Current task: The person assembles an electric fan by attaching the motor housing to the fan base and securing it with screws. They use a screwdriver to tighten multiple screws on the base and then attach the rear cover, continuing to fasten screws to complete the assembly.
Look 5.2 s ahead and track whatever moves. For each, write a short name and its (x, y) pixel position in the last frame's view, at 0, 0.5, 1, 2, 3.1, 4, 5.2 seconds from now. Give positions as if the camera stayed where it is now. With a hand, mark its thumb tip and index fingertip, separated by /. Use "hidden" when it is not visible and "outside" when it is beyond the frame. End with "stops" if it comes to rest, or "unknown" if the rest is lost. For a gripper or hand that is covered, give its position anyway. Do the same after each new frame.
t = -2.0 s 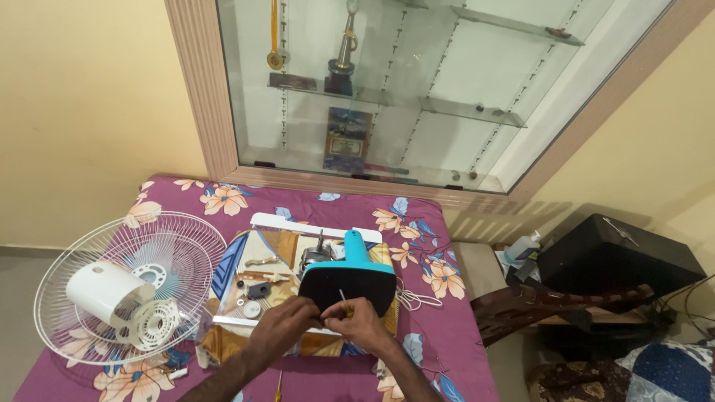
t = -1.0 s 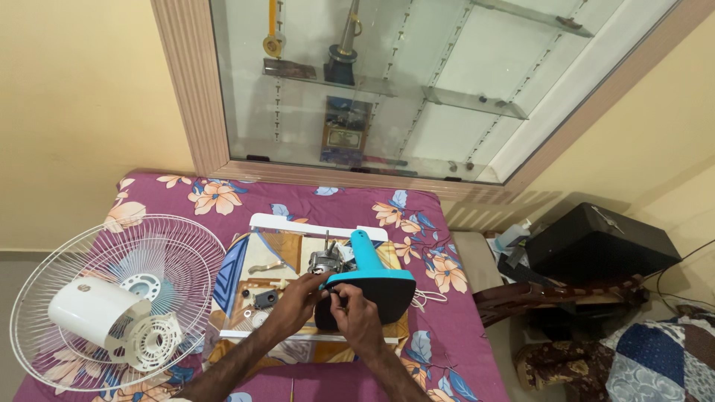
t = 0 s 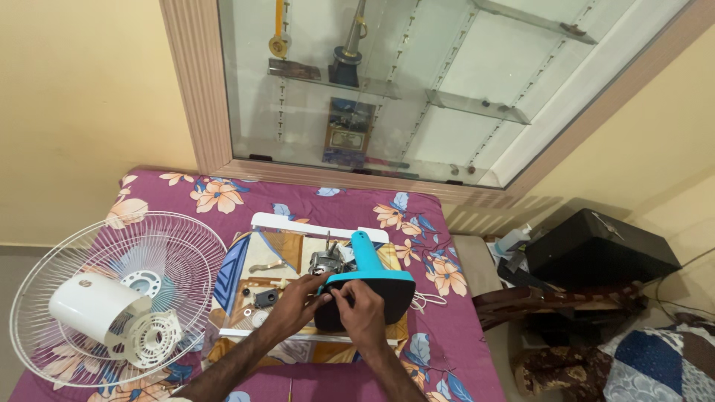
small yellow-handled screwdriver: hidden (361, 296) (346, 317) (345, 318) (336, 309) (330, 303) (329, 302)
right hand: (334, 290)/(345, 292) (343, 291)/(350, 287) (342, 319)/(342, 312) (338, 316)/(340, 307) (331, 308)/(333, 314) (329, 302)/(335, 313) (331, 304)/(326, 314)

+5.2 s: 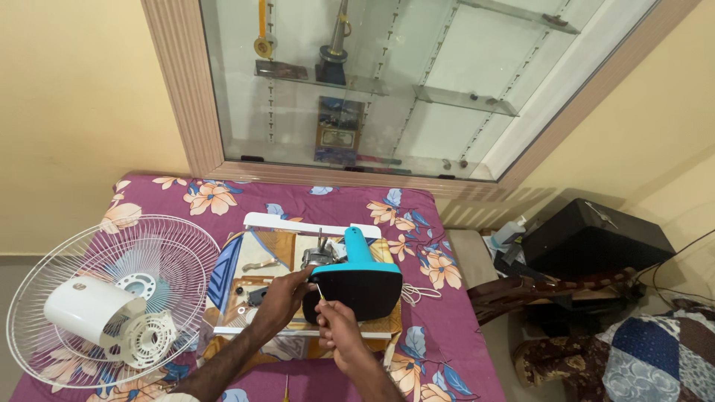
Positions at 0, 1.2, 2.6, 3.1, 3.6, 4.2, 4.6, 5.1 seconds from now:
small yellow-handled screwdriver: (322, 298) (304, 328) (322, 339) (362, 350) (390, 354) (400, 357) (408, 357) (417, 354)
small metal screw: hidden hidden (282, 336) (324, 350) (365, 364) (371, 364) (376, 358) hidden
left hand: (312, 285)/(315, 264) (237, 289)/(243, 279) (295, 340)/(295, 329) (336, 356)/(338, 348) (361, 363)/(362, 359) (368, 363)/(367, 366) (370, 355)/(375, 364) (348, 335)/(345, 337)
right hand: (324, 300)/(320, 310) (300, 333)/(303, 336) (305, 351)/(306, 343) (340, 359)/(340, 348) (373, 365)/(370, 364) (380, 365)/(374, 361) (386, 364)/(381, 358) (396, 352)/(394, 349)

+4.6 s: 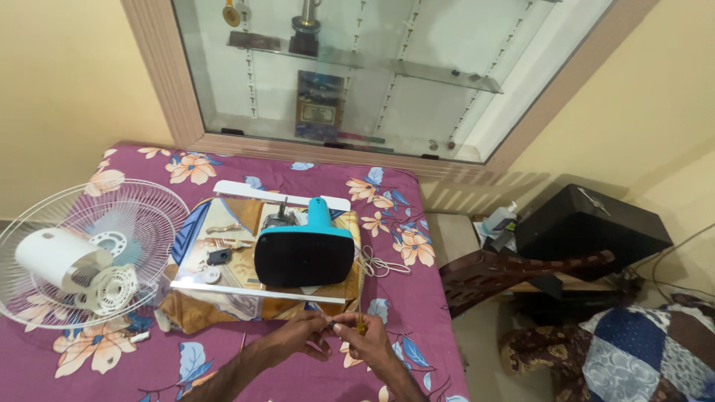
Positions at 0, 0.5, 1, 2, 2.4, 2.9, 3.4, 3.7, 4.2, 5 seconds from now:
turquoise fan base with black bottom: (305, 251) (305, 251) (312, 253) (309, 227) (314, 227) (315, 229) (302, 227) (302, 225) (304, 220) (308, 220)
small yellow-handled screwdriver: (361, 323) (372, 321) (365, 283) (369, 279) (369, 281) (374, 277) (368, 271) (369, 268) (374, 269) (367, 284)
small metal screw: (331, 323) hidden hidden (352, 274) (352, 275) (353, 272) hidden hidden hidden hidden
left hand: (326, 319)/(331, 329) (313, 303)/(311, 305) (288, 275)/(272, 270) (320, 265)/(311, 257) (324, 265)/(315, 256) (323, 265)/(319, 261) (327, 267)/(319, 258) (333, 268)/(324, 259) (339, 263)/(327, 253) (341, 264)/(331, 257)
right hand: (337, 327)/(335, 323) (352, 318)/(352, 316) (347, 288)/(346, 286) (354, 275)/(353, 270) (355, 276)/(355, 269) (356, 272)/(358, 268) (346, 265)/(349, 257) (346, 262)/(348, 254) (362, 270)/(363, 259) (362, 284)/(365, 276)

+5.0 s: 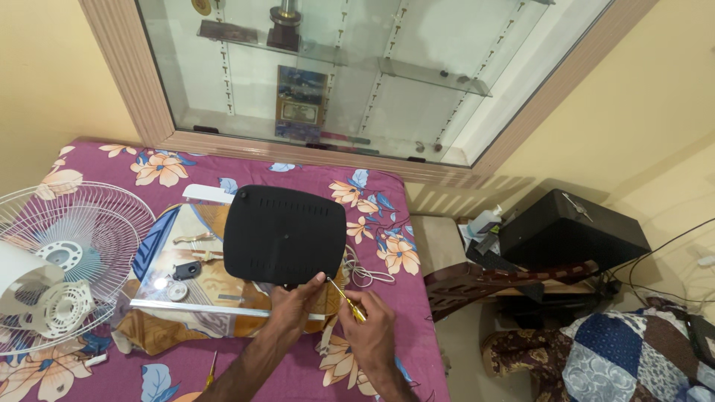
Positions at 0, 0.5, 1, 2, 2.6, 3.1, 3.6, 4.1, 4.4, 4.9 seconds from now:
small yellow-handled screwdriver: (349, 301) (347, 299) (341, 294) (338, 293) (337, 292) (335, 292) stops
left hand: (321, 278)/(311, 269) (322, 280)/(311, 272) (323, 279)/(318, 272) (317, 278)/(311, 270) (316, 277)/(310, 271) (314, 275)/(307, 271) (311, 275)/(310, 276) stops
right hand: (343, 302)/(347, 292) (341, 301)/(345, 293) (338, 299)/(349, 300) (342, 294)/(348, 297) (337, 298)/(345, 298) (336, 301)/(344, 295) (334, 298)/(346, 293) (332, 295)/(345, 302) (339, 319)/(345, 292) (332, 308)/(347, 301)

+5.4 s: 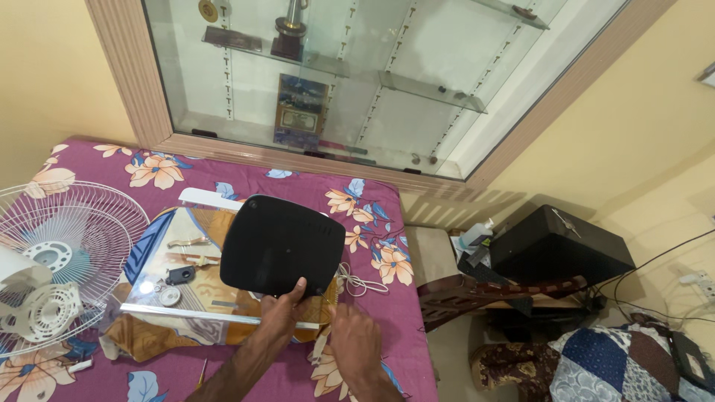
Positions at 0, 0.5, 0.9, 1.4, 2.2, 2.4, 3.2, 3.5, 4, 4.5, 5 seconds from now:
turquoise fan base with black bottom: (283, 247) (284, 249) (284, 249) (281, 247) (285, 249) (280, 246) (275, 237) (272, 240) (278, 245) (273, 240) (269, 233)
small yellow-handled screwdriver: (328, 304) (329, 305) (330, 303) (327, 304) (325, 303) (327, 300) (328, 296) (329, 296) (321, 296) (321, 291) (327, 289)
left hand: (303, 281)/(303, 285) (303, 283)/(301, 285) (302, 281)/(302, 286) (301, 279)/(301, 279) (295, 277)/(297, 279) (291, 272)/(298, 278) (287, 265)/(295, 267) (283, 267)/(289, 269) (287, 271)/(287, 272) (284, 266)/(289, 267) (281, 260)/(284, 260)
right hand: (331, 309)/(341, 317) (333, 336)/(338, 314) (330, 301)/(337, 320) (328, 313)/(336, 312) (332, 315)/(333, 305) (327, 308)/(332, 301) (333, 297)/(337, 305) (329, 299)/(338, 295) (319, 297)/(330, 311) (326, 287)/(323, 308) (327, 289)/(329, 288)

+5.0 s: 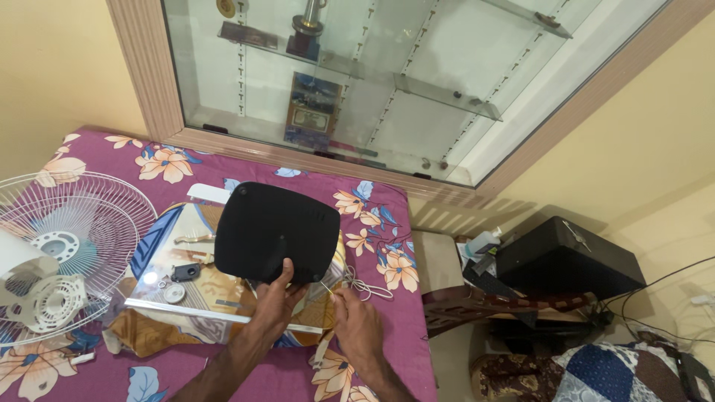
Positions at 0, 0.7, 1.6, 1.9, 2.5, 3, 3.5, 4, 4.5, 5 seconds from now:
turquoise fan base with black bottom: (277, 233) (279, 237) (277, 245) (278, 243) (279, 242) (271, 239) (272, 248) (295, 248) (295, 262) (304, 256)
small yellow-handled screwdriver: (333, 294) (327, 294) (321, 295) (325, 299) (325, 305) (324, 312) (341, 269) (357, 266) (356, 269) (268, 272)
left hand: (288, 262)/(291, 262) (288, 267)/(289, 265) (286, 274)/(288, 272) (287, 273)/(288, 273) (287, 271)/(291, 274) (280, 268)/(284, 266) (283, 274)/(302, 278) (233, 264)/(218, 246) (252, 263)/(250, 246) (257, 256)/(262, 237)
right hand: (334, 294)/(336, 293) (328, 299)/(334, 299) (323, 294)/(326, 306) (328, 293)/(327, 307) (335, 299)/(321, 306) (334, 307)/(318, 316) (313, 271)/(328, 268) (337, 268)/(341, 266) (340, 263)/(352, 272) (263, 270)/(272, 270)

